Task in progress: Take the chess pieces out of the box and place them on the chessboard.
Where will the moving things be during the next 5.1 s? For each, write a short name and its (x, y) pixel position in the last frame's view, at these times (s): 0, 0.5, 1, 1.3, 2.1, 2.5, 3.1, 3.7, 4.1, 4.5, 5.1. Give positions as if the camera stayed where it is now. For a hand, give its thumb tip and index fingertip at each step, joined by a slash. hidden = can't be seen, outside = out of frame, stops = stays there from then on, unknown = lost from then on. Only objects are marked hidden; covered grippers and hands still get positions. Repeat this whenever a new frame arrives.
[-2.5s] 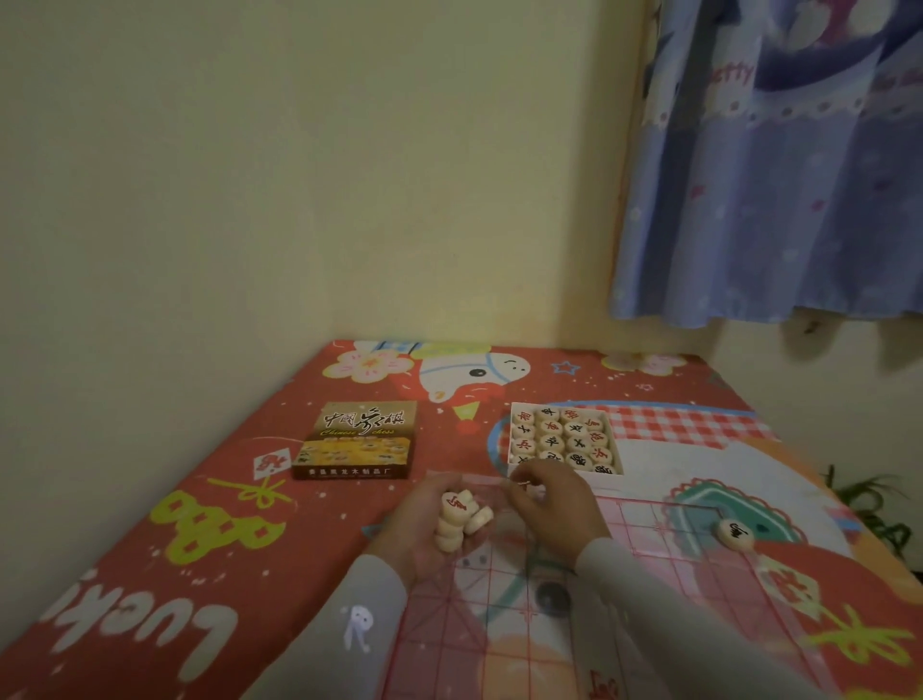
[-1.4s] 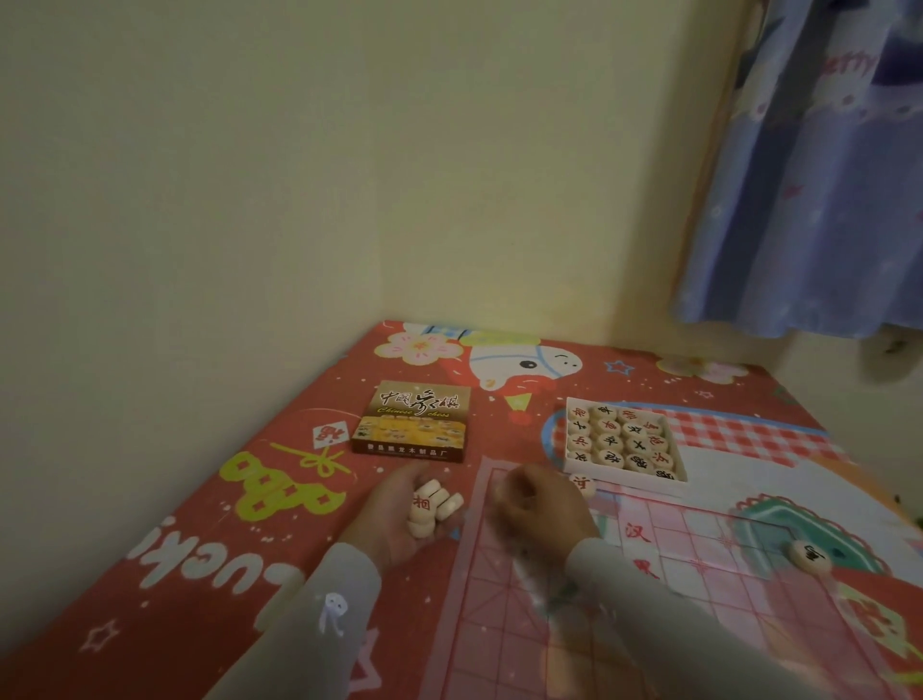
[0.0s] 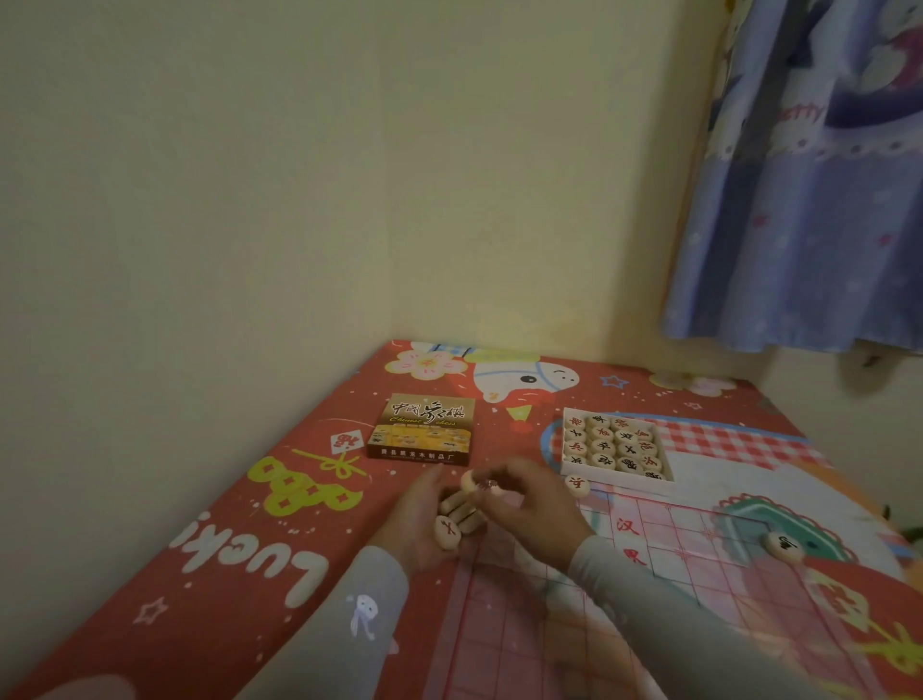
round wooden chess piece, red elephant: (473, 482) (508, 504) (482, 506) stops
round wooden chess piece, red advisor: (447, 533) (425, 533) (417, 535) (432, 537) (515, 523) (496, 538) (476, 531) hidden hidden hidden hidden
round wooden chess piece, black soldier: hidden hidden hidden hidden hidden hidden hidden (476, 515) (535, 517) (681, 517) (671, 499)
round wooden chess piece, red cannon: hidden hidden hidden hidden hidden hidden hidden hidden (487, 523) (545, 513) (569, 507)
round wooden chess piece, red soldier: hidden hidden hidden hidden hidden hidden hidden hidden (487, 541) (543, 530) (566, 525)
left hand: (444, 466)/(469, 489) (417, 470)/(443, 490) (412, 473)/(426, 494) (426, 472)/(445, 494) (412, 486)/(407, 509) (411, 486)/(405, 512) (439, 512)/(439, 515) (470, 505)/(494, 515) (483, 528)/(505, 514) (538, 516)/(553, 508) (565, 513)/(576, 504)
right hand: (475, 493)/(473, 482) (508, 511)/(506, 504) (480, 507)/(485, 507) (469, 513)/(471, 505) (517, 533)/(509, 524) (500, 543)/(496, 537) (476, 530)/(474, 517) (475, 534)/(476, 503) (528, 530)/(535, 515) (670, 516)/(685, 510) (653, 498)/(666, 485)

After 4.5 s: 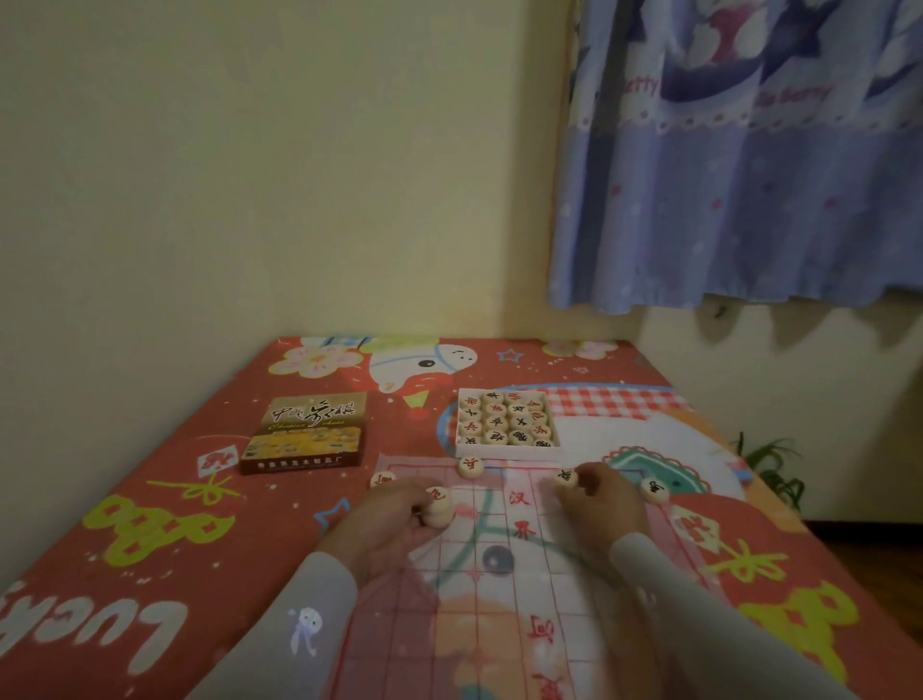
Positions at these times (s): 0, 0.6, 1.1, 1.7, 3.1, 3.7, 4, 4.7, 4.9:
round wooden chess piece, red cannon: (437, 498) (462, 488) (490, 484) (472, 491) (442, 482) stops
round wooden chess piece, red soldier: (438, 515) (461, 507) (454, 504) (397, 494) (494, 497) (488, 504) (482, 505) stops
left hand: (432, 502)/(448, 491) (461, 494)/(471, 482) (449, 510)/(471, 491) (388, 504)/(400, 476) (340, 481)/(340, 473) (340, 517)/(330, 490) (340, 517)/(329, 489) (462, 425)/(459, 427) (496, 421)/(491, 421)
right hand: (557, 478)/(571, 470) (543, 464)/(556, 449) (481, 494)/(483, 467) (470, 492)/(469, 469) (489, 501)/(489, 482) (479, 509)/(480, 503) (473, 507)/(475, 504) (520, 430)/(524, 426) (510, 434)/(520, 433)

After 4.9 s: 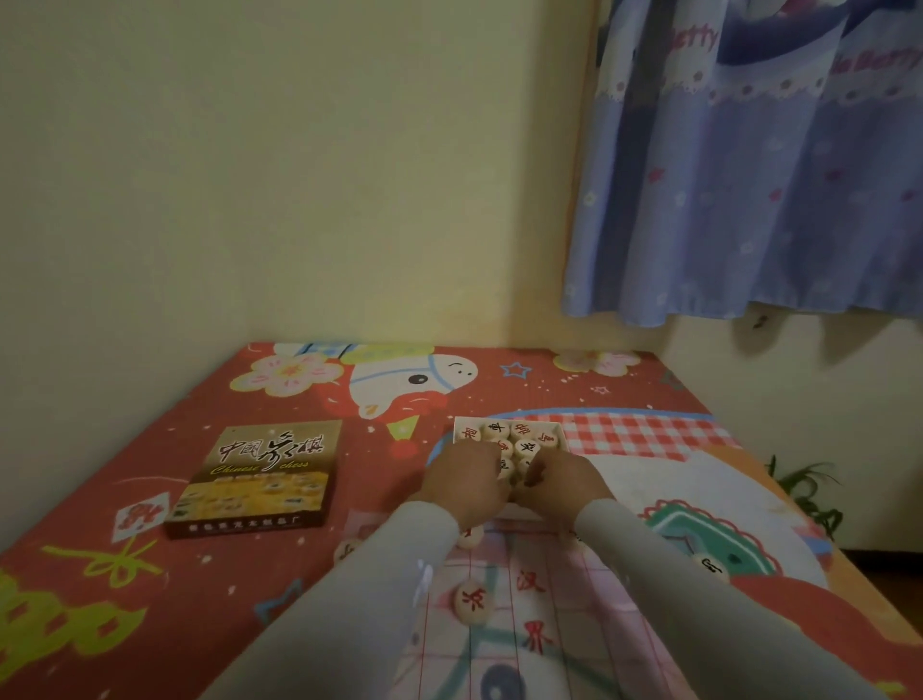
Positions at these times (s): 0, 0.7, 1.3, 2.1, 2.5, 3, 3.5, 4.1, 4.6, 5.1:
left hand: (499, 474)/(493, 471) (507, 456)/(498, 449) (511, 458)/(506, 442) (497, 432)/(499, 415) (503, 420)/(500, 400) (501, 424)/(508, 396) (467, 438)/(474, 438) (389, 583)/(354, 618) (373, 553)/(406, 578) (384, 553)/(416, 571)
right hand: (516, 489)/(529, 485) (525, 456)/(530, 455) (528, 459)/(534, 448) (531, 437)/(539, 417) (520, 424)/(528, 402) (526, 432)/(526, 405) (501, 482)/(504, 442) (374, 655)/(366, 578) (342, 611)/(342, 582) (356, 600)/(358, 554)

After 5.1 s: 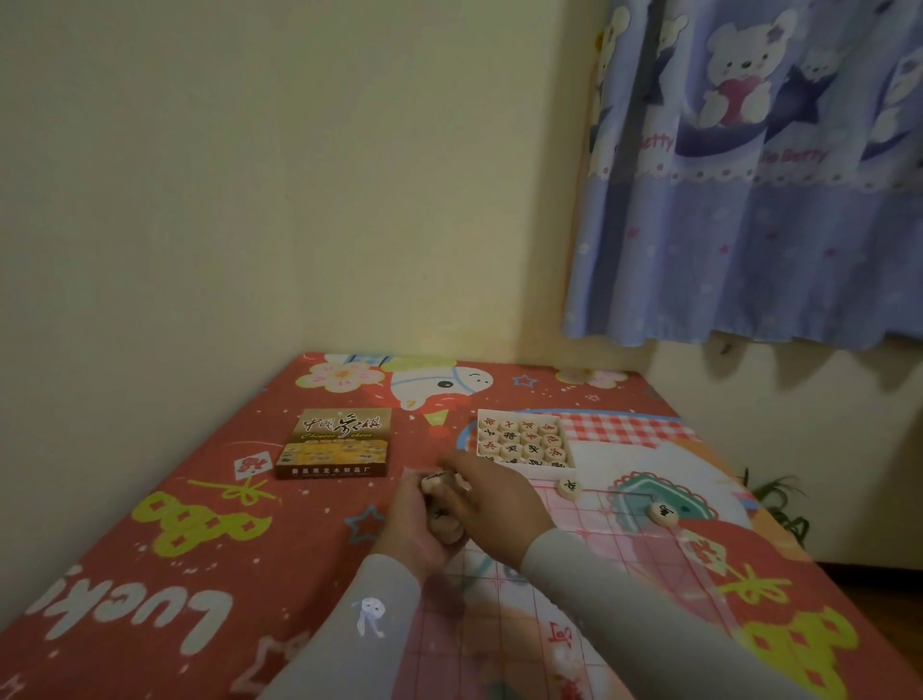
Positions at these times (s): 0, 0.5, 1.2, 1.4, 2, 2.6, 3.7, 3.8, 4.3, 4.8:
round wooden chess piece, black elephant: (434, 482) (458, 470) (652, 500) (704, 535) (679, 533) (686, 539) stops
round wooden chess piece, black cannon: hidden hidden (492, 475) (517, 478) (539, 485) (589, 517) (632, 516) (624, 509) (607, 508) (607, 508)
round wooden chess piece, black advisor: hidden hidden (489, 495) (513, 497) (536, 504) (572, 541) (538, 517) (535, 513) (531, 508) (559, 529)
left hand: (444, 468)/(465, 477) (447, 468)/(474, 481) (499, 468)/(514, 483) (524, 470)/(538, 485) (546, 480)/(562, 496) (603, 503)/(612, 524) (547, 481)/(568, 506) (545, 478)/(564, 503) (539, 476)/(559, 500) (569, 497)/(585, 511)
right hand: (434, 481)/(431, 462) (455, 473)/(452, 448) (641, 507)/(657, 514) (695, 540)/(712, 553) (671, 533)/(680, 538) (586, 519)/(579, 498) (633, 516)/(627, 509) (631, 510)/(622, 504) (598, 494)/(600, 489) (553, 530)/(549, 510)

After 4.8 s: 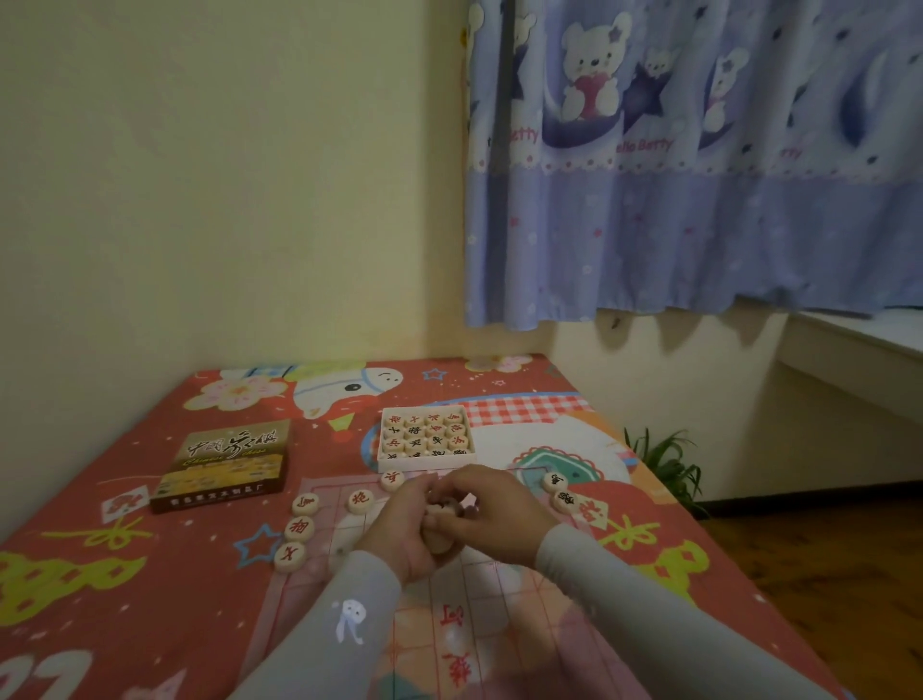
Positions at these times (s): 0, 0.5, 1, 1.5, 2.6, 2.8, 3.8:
round wooden chess piece, black advisor: (440, 514) (481, 474) (562, 499) (614, 544) (576, 523) stops
round wooden chess piece, black soldier: hidden (436, 522) (438, 525) (451, 535) (477, 544) (480, 548) (483, 504)
left hand: (452, 481)/(465, 492) (441, 478)/(462, 498) (446, 485)/(464, 502) (461, 493)/(477, 510) (477, 500)/(497, 516) (476, 506)/(499, 521) (427, 513)/(416, 518)
right hand: (430, 516)/(428, 497) (471, 487)/(476, 461) (552, 508)/(556, 489) (600, 550)/(608, 538) (476, 552)/(489, 538) (473, 562)/(484, 545) (481, 504)/(484, 498)

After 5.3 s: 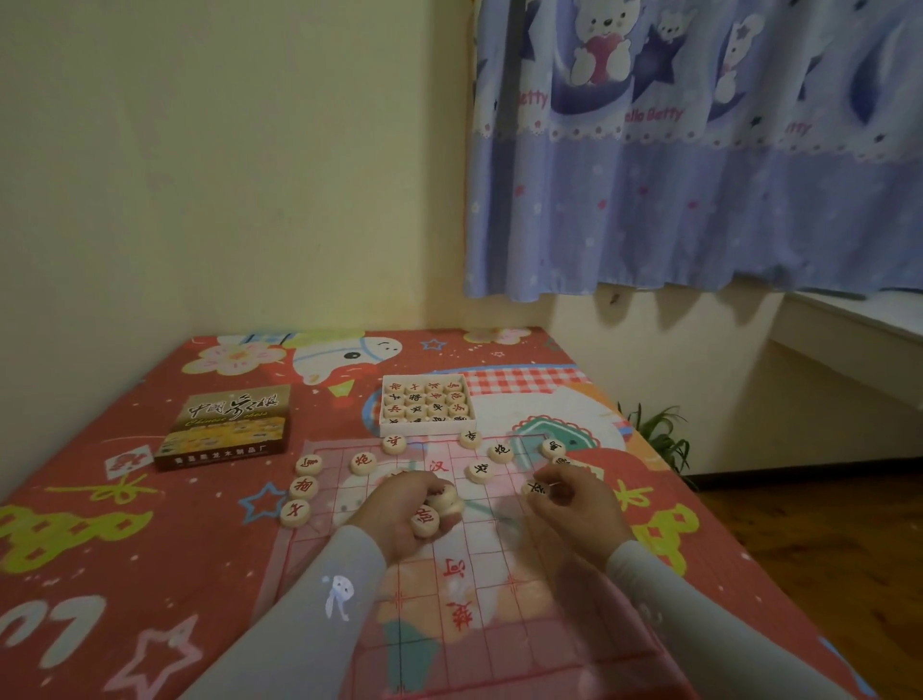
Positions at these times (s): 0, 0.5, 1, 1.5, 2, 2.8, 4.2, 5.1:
round wooden chess piece, black soldier: (537, 491) (496, 514) hidden hidden hidden (485, 522) hidden hidden
round wooden chess piece, red chariot: hidden hidden hidden (482, 510) (477, 510) (309, 557) (305, 441) (283, 452)
round wooden chess piece, black character: (448, 505) (441, 511) (450, 519) (452, 518) (428, 513) (229, 538) (224, 498) (329, 496)
round wooden chess piece, red cannon: (424, 520) (418, 527) (433, 538) (428, 534) (403, 530) (202, 568) (203, 525) (266, 546)
left hand: (445, 494)/(453, 494) (443, 497)/(450, 497) (472, 509)/(473, 509) (459, 503)/(458, 504) (437, 494)/(437, 495) (231, 531)/(231, 534) (226, 489)/(228, 492) (285, 495)/(293, 503)
right hand: (531, 494)/(531, 479) (491, 514)/(491, 505) (464, 514)/(469, 486) (474, 514)/(477, 485) (469, 514)/(472, 490) (316, 555)/(315, 549) (308, 434)/(312, 440) (324, 506)/(328, 495)

